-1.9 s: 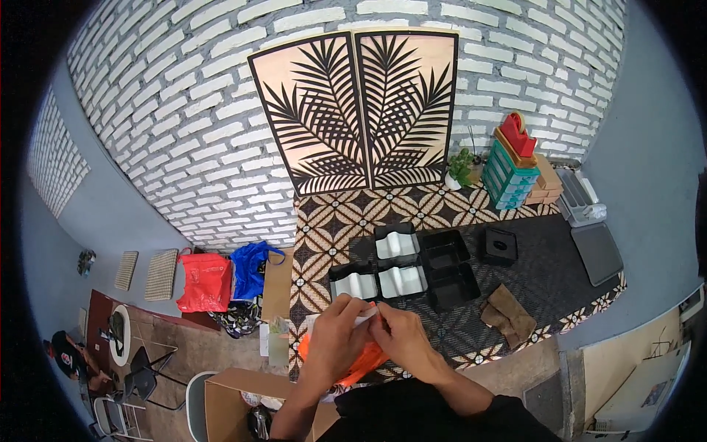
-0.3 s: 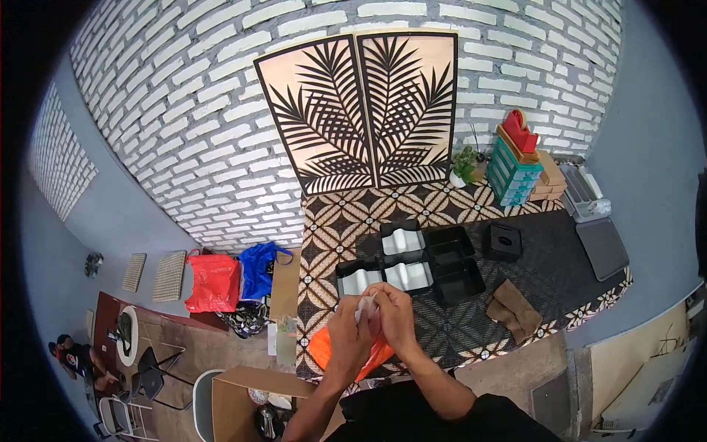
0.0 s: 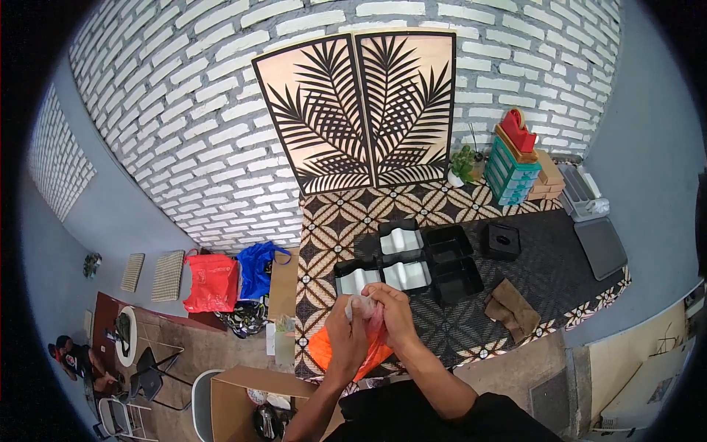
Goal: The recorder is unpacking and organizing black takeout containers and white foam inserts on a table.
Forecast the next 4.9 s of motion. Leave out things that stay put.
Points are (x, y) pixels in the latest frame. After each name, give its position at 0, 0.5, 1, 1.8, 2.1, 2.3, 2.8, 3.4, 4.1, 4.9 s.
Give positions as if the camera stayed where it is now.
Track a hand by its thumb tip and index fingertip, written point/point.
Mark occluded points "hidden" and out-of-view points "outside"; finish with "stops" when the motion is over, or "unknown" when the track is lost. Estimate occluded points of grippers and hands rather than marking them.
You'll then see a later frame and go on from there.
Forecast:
orange tissue pack: (353, 348) (358, 348) (358, 351) (339, 329) (339, 323) (335, 326) (339, 320) (353, 315) (365, 317) (372, 316)
left hand: (357, 299)/(362, 306) (366, 296)/(370, 299) (359, 289)/(369, 311) (326, 308)/(315, 297) (314, 309)/(300, 290) (307, 330)/(294, 315) (308, 318)/(300, 314) (328, 328)/(323, 326) (342, 327)/(344, 312) (360, 314)/(359, 309)
right hand: (371, 290)/(364, 293) (382, 298)/(373, 313) (379, 301)/(378, 319) (358, 369)/(353, 362) (369, 362)/(360, 354) (358, 374)/(350, 354) (325, 362)/(319, 347) (344, 328)/(341, 316) (359, 323)/(358, 312) (374, 313)/(372, 311)

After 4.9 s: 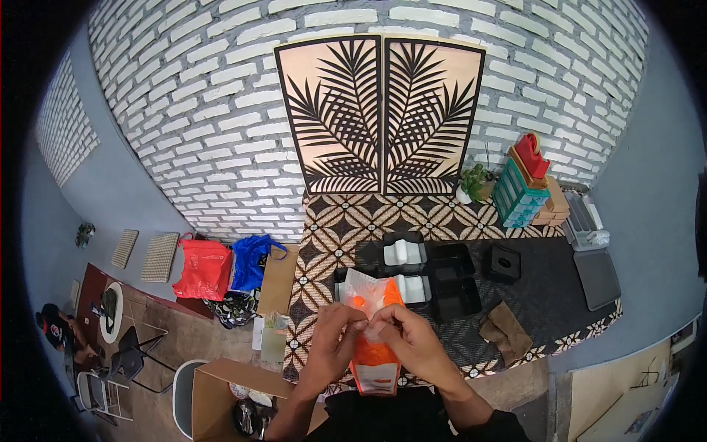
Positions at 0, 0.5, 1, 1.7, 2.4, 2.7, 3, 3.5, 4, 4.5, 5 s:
orange tissue pack: (374, 330) (376, 324) (381, 320) (375, 337) (374, 341) (372, 341) (370, 338) (370, 338) (362, 347) (345, 365) (309, 296)
left hand: (362, 327)/(362, 322) (370, 333)/(364, 328) (382, 330)/(377, 334) (368, 359)/(365, 339) (361, 335)/(362, 346) (339, 329)/(347, 342) (363, 356)/(351, 351) (346, 335)/(351, 350) (337, 352)/(334, 354) (316, 370)/(292, 331) (290, 265)/(291, 212)
right hand: (377, 328)/(375, 326) (382, 333)/(385, 320) (391, 296)/(398, 298) (379, 351)/(379, 343) (359, 359)/(360, 354) (361, 366)/(360, 356) (359, 374)/(363, 359) (356, 383)/(356, 376) (374, 368)/(376, 353) (376, 342)/(377, 331) (358, 294)/(357, 265)

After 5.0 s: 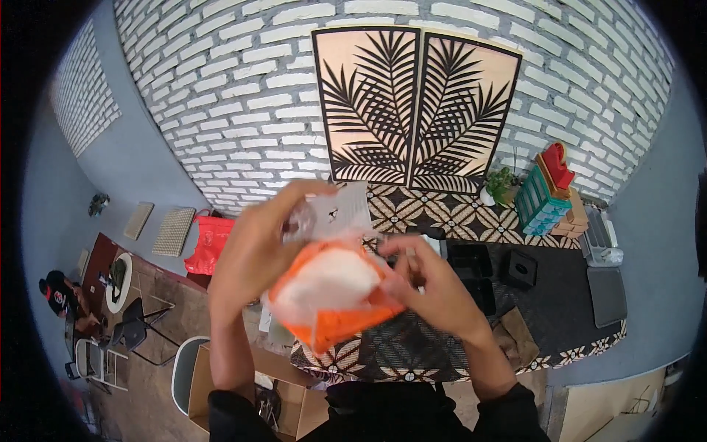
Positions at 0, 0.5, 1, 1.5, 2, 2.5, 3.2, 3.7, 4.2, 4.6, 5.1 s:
orange tissue pack: (334, 285) (337, 186) (377, 185) (386, 170) (395, 174) (394, 175) (393, 176) (396, 179) (397, 179) stops
stack of white tissues: hidden hidden hidden hidden hidden (394, 169) (386, 167) (387, 180) stops
left hand: (317, 251)/(323, 197) (327, 145)/(325, 112) (370, 212)/(341, 171) (374, 202)/(353, 166) (381, 179)/(365, 167) (385, 196)/(369, 169) (390, 201)/(371, 165) (393, 206)/(373, 169) (394, 208)/(375, 172) stops
right hand: (383, 287)/(385, 257) (351, 134)/(348, 133) (407, 146)/(400, 152) (400, 154)/(409, 130) (411, 165)/(432, 159) (412, 185)/(423, 167) (405, 187)/(396, 170) (397, 196)/(391, 165) (399, 179)/(389, 166) (403, 185)/(390, 172) (401, 184)/(387, 167)

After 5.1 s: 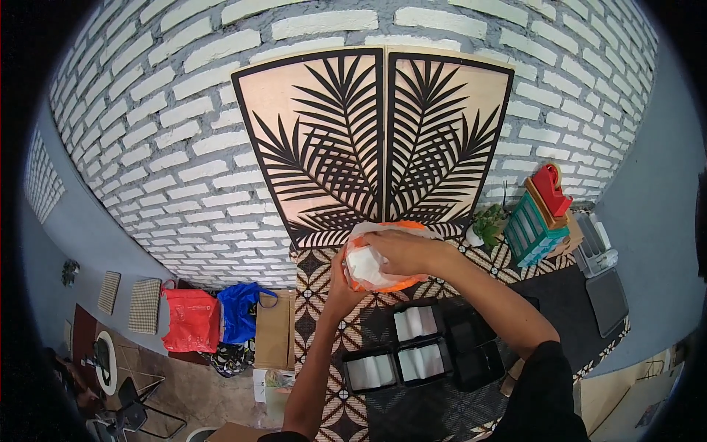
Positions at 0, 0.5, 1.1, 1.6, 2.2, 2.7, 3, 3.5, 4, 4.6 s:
orange tissue pack: (383, 260) (382, 257) (374, 251) (370, 235) (366, 226) stops
stack of white tissues: (366, 263) (365, 258) (361, 205) (386, 150) (409, 276) (403, 370) (402, 392) (380, 396) (374, 376) (373, 365)
left hand: (378, 289)/(348, 247) (378, 285)/(347, 241) (363, 260)/(336, 227) (361, 242)/(333, 211) (340, 276)/(345, 263) (362, 382)/(380, 356) (393, 395)/(378, 377) (361, 406)/(364, 386) (352, 383)/(335, 371) (344, 377)/(344, 357)
right hand: (384, 266)/(363, 243) (381, 269)/(368, 244) (369, 215)/(365, 196) (398, 133)/(393, 122) (427, 258)/(408, 240) (413, 362)/(397, 343) (403, 386)/(397, 367) (423, 389)/(407, 375) (395, 371)/(397, 361) (393, 359)/(398, 351)

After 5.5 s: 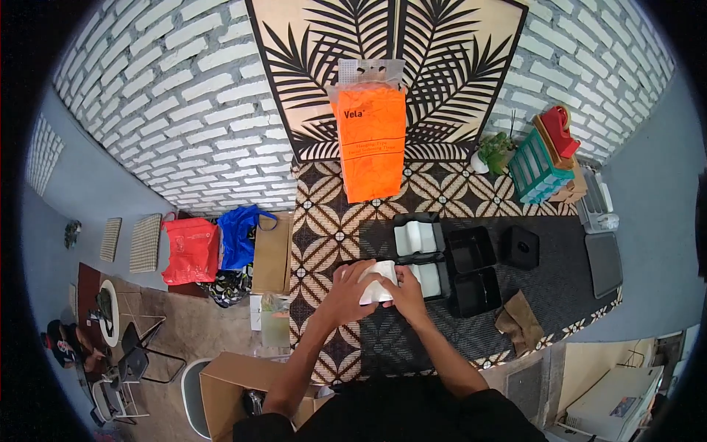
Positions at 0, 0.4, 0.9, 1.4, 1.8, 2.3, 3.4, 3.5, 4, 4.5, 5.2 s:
stack of white tissues: (374, 283) (375, 284) (374, 282) (371, 284) (366, 283) (368, 285) (362, 281) (363, 281) (364, 284) (362, 284) (393, 341)
black tissue box with white insert: (362, 284) (362, 284) (362, 284) (362, 284) (362, 284) (362, 284) (362, 284) (362, 284) (362, 283) (361, 284) (395, 341)
left hand: (370, 302)/(373, 272) (375, 309)/(377, 274) (374, 305)/(374, 271) (379, 274)/(368, 259) (379, 274)/(362, 263) (381, 274)/(366, 264) (354, 281)/(351, 261) (355, 281)/(352, 260) (342, 293)/(341, 274) (342, 293)/(342, 273) (370, 347)/(367, 328)
right hand: (381, 278)/(388, 271) (385, 278)/(386, 274) (384, 284)/(391, 274) (385, 284)/(393, 275) (384, 290)/(389, 283) (384, 302)/(386, 294) (367, 296)/(366, 279) (366, 295)/(364, 278) (385, 290)/(387, 283) (384, 283)/(385, 277) (419, 334)/(418, 319)

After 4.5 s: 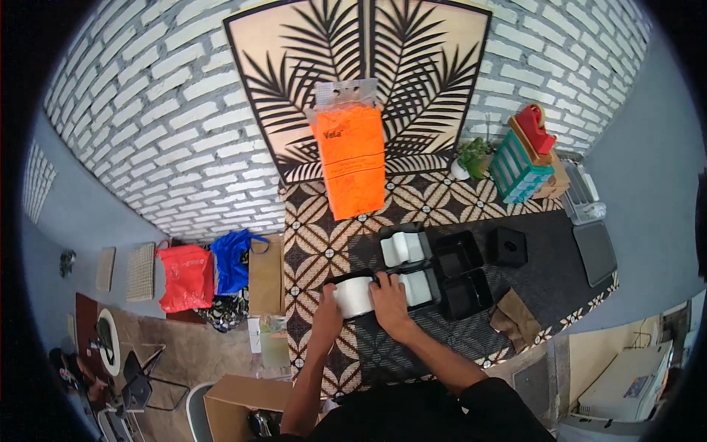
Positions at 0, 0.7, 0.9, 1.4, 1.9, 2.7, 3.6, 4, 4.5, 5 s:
stack of white tissues: (355, 296) (391, 348) (410, 341) stops
black tissue box with white insert: (353, 295) (390, 347) (408, 340) (409, 341) (415, 341) stops
black lid with oval hole: (509, 245) (509, 245) (509, 245) (509, 245) (509, 245) (506, 247) (498, 269) (508, 269) (484, 309) (417, 339)
left hand: (336, 306)/(334, 287) (367, 356)/(363, 338) (389, 349)/(382, 335) (403, 356)/(394, 334) (445, 332)/(449, 326) (474, 311)/(478, 308) (479, 320)/(483, 317) (480, 317)/(485, 315) (469, 322)/(466, 314) (395, 345)/(384, 335)
right hand: (376, 294)/(377, 288) (414, 339)/(412, 325) (427, 336)/(424, 325) (417, 348)/(416, 332) (471, 303)/(470, 297) (494, 269)/(494, 266) (508, 278)/(513, 275) (524, 281)/(528, 276) (469, 344)/(474, 335) (434, 338)/(443, 317)

